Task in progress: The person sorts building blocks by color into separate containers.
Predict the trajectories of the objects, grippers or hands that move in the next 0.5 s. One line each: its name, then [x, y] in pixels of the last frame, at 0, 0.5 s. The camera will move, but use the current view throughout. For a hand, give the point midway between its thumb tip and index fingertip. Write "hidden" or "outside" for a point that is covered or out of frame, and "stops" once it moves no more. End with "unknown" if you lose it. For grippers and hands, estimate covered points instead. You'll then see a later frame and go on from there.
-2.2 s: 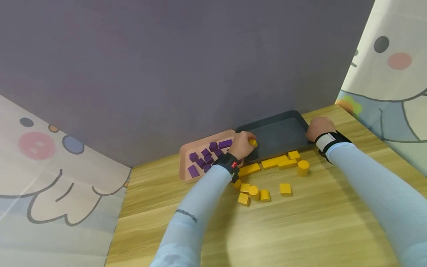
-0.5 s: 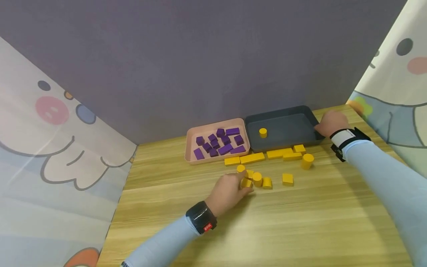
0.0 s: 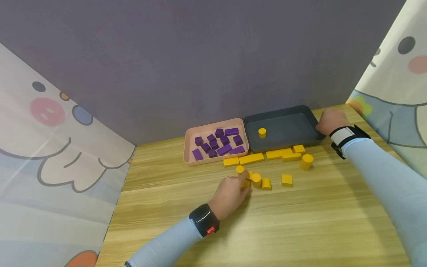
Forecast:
yellow square block: [246, 184] [234, 178]
left hand: [250, 183] [237, 180]

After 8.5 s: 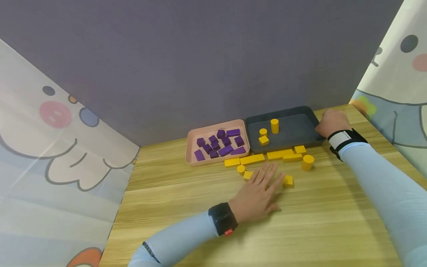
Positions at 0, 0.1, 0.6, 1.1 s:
left hand: [286, 194] [286, 195] [279, 199] [268, 204]

